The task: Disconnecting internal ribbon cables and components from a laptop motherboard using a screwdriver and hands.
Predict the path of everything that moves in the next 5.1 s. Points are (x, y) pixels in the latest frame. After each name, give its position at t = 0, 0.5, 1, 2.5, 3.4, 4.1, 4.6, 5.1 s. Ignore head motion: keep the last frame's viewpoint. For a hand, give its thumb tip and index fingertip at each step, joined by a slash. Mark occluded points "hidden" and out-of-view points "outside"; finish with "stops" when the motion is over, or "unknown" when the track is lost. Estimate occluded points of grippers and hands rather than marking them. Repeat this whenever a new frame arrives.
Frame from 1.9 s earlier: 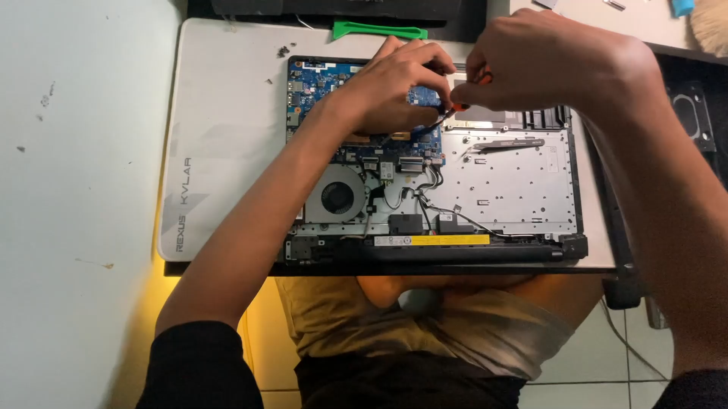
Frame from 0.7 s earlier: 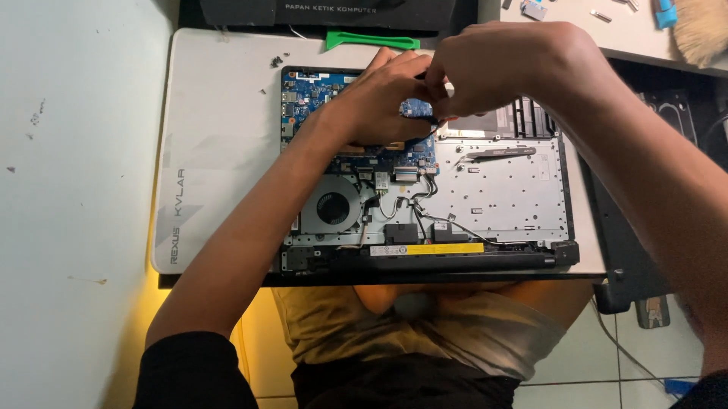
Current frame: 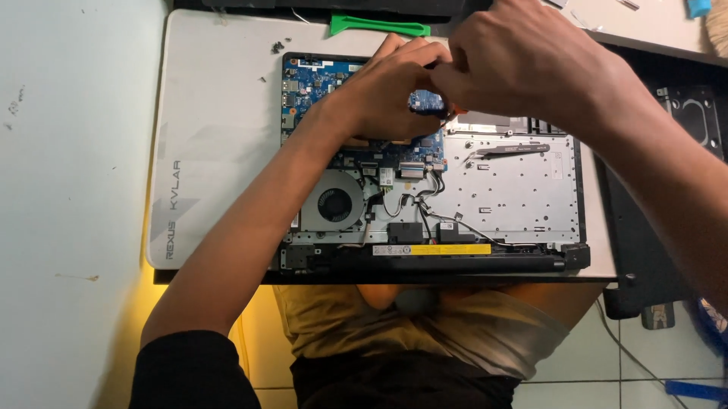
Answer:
orange and black screwdriver: (454, 108) (467, 88) (483, 97) (471, 102) (467, 102) (465, 104) (506, 110) (485, 115)
left hand: (438, 121)/(452, 116) (447, 129)/(454, 118) (422, 106)/(451, 111) (430, 114)/(447, 120) (435, 113)/(450, 112) (434, 116)/(448, 103) (451, 99)/(451, 101) (454, 103)/(445, 109)
right hand: (441, 64)/(491, 96) (459, 73)/(530, 83) (479, 108)/(496, 93) (463, 102)/(512, 127) (455, 121)/(468, 117) (465, 114)/(456, 116) (490, 120)/(483, 100) (477, 123)/(480, 113)

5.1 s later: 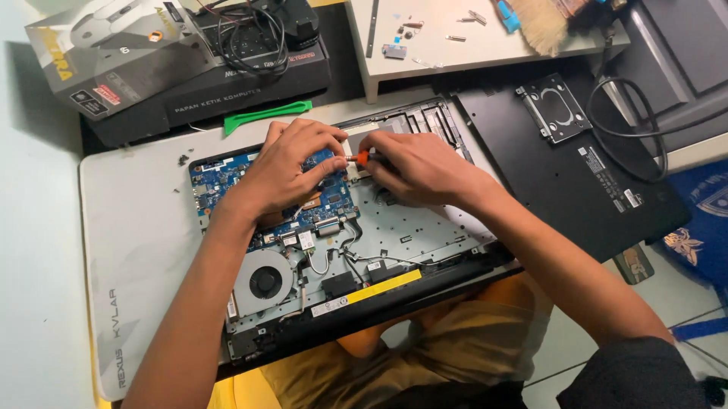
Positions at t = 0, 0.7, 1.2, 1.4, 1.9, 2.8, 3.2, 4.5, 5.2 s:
orange and black screwdriver: (373, 159) (351, 102) (349, 127) (347, 130) (343, 136) (335, 134) (348, 136) (348, 136) (334, 139)
left hand: (341, 159)/(339, 164) (301, 118)/(306, 129) (302, 120)/(307, 129) (301, 118)/(303, 130) (303, 118)/(304, 131) (307, 118)/(307, 134) (308, 117)/(306, 133) (304, 120)/(308, 135) (304, 121)/(309, 132)
right hand: (367, 168)/(370, 158) (473, 14)/(491, 17) unknown

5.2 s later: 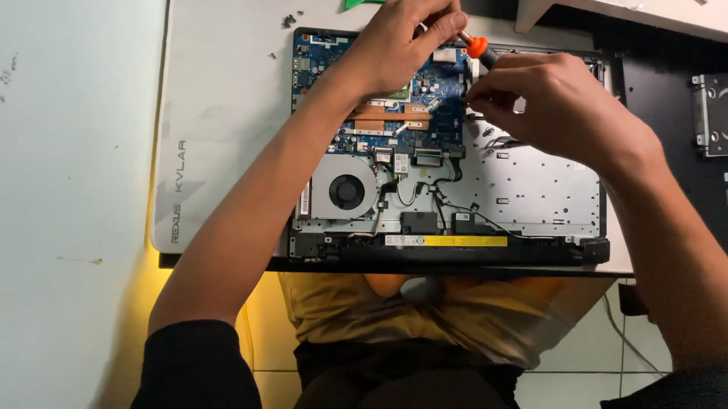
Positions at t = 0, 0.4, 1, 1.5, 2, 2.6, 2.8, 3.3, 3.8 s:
orange and black screwdriver: (486, 55) (487, 53) (484, 52) (481, 49) (495, 58) (501, 69) (520, 69) (540, 50) (483, 41)
left hand: (464, 18)/(457, 35) (465, 17)/(457, 36) (464, 17)/(454, 38) (465, 18)/(454, 37) (469, 18)/(454, 38) (479, 32)/(470, 47) outside (502, 61)/(501, 65) (496, 29)/(494, 40)
right hand: (474, 104)/(471, 100) (476, 102)/(474, 100) (472, 105)/(475, 109) (471, 107)/(465, 110) (495, 88)/(487, 75) (507, 60)/(509, 73) (531, 56)/(532, 72) (565, 21)/(553, 41) (521, 37)/(502, 35)

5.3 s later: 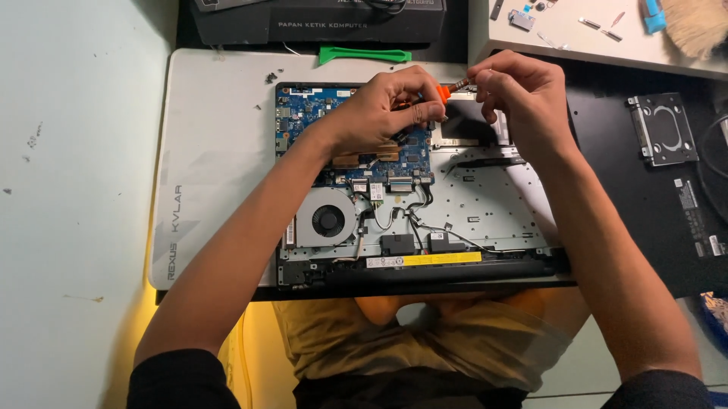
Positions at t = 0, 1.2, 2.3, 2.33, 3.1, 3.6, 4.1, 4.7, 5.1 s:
orange and black screwdriver: (432, 99) (493, 128) (482, 136) (482, 136) (482, 137) (459, 112) (452, 108) stops
left hand: (443, 109)/(442, 119) (434, 100)/(435, 100) (425, 128)/(425, 131) (425, 129)/(425, 133) (424, 132)/(430, 137) (430, 120)/(421, 123) (426, 114)/(418, 119) stops
right hand: (478, 75)/(470, 79) (480, 139)/(475, 120) (469, 142)/(463, 132) (469, 142)/(463, 132) (471, 148)/(464, 132) (443, 121)/(439, 101) (433, 105)/(499, 114) (444, 123)/(442, 118) (437, 101)/(451, 86)

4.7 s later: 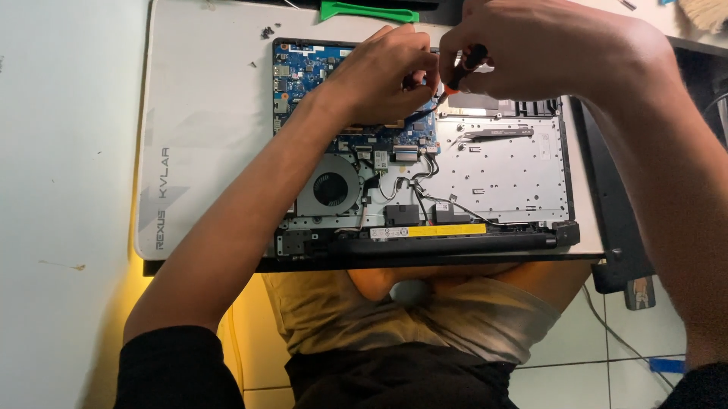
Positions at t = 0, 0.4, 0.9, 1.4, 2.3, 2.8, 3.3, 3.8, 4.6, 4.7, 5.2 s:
orange and black screwdriver: (462, 70) (464, 70) (471, 71) (489, 81) (465, 88) (453, 93) (450, 93) (460, 70) (468, 71) (468, 67) (477, 69)
left hand: (427, 84)/(426, 89) (428, 86)/(425, 89) (427, 85)/(425, 92) (427, 100)/(434, 100) (419, 70)/(426, 82) (416, 68)/(421, 81) (409, 63)/(419, 81) (411, 71)/(421, 82) stops
right hand: (454, 88)/(451, 84) (447, 64)/(461, 49) (456, 70)/(464, 56) (472, 87)/(477, 62) (462, 70)/(469, 91) (451, 79)/(455, 105) (458, 89)/(497, 97) (440, 57)/(447, 52) (464, 82)/(464, 51) (460, 84)/(466, 51) (471, 62)/(485, 39)

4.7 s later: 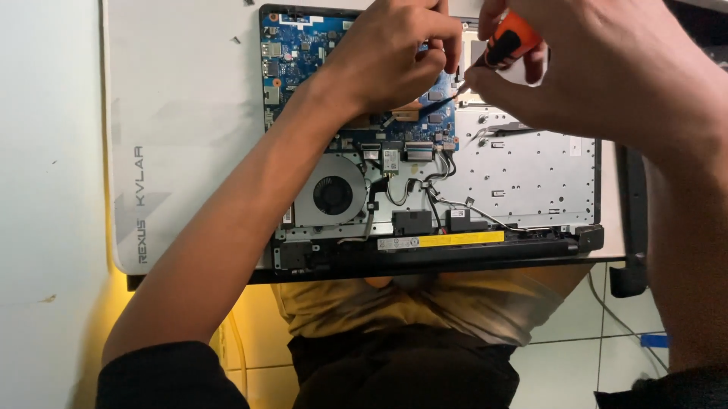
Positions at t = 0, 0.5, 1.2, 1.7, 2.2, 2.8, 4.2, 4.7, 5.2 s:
orange and black screwdriver: (500, 50) (511, 53) (521, 49) (552, 50) (556, 44) (542, 44) (535, 48) (536, 40) (551, 37)
left hand: (436, 50)/(444, 68) (430, 46)/(444, 72) (433, 49)/(446, 71) (452, 79)/(457, 81) (463, 78)/(461, 70) outside (463, 41)/(475, 31) (463, 23)/(476, 5) (469, 37)/(482, 19)
right hand: (489, 72)/(500, 30) (504, 44)/(525, 15) (507, 73)/(525, 22) (545, 41)/(561, 27) (565, 32)/(577, 20) (559, 20)/(566, 32) (544, 46)/(555, 38) (555, 39)/(568, 30) (561, 32)/(573, 30)

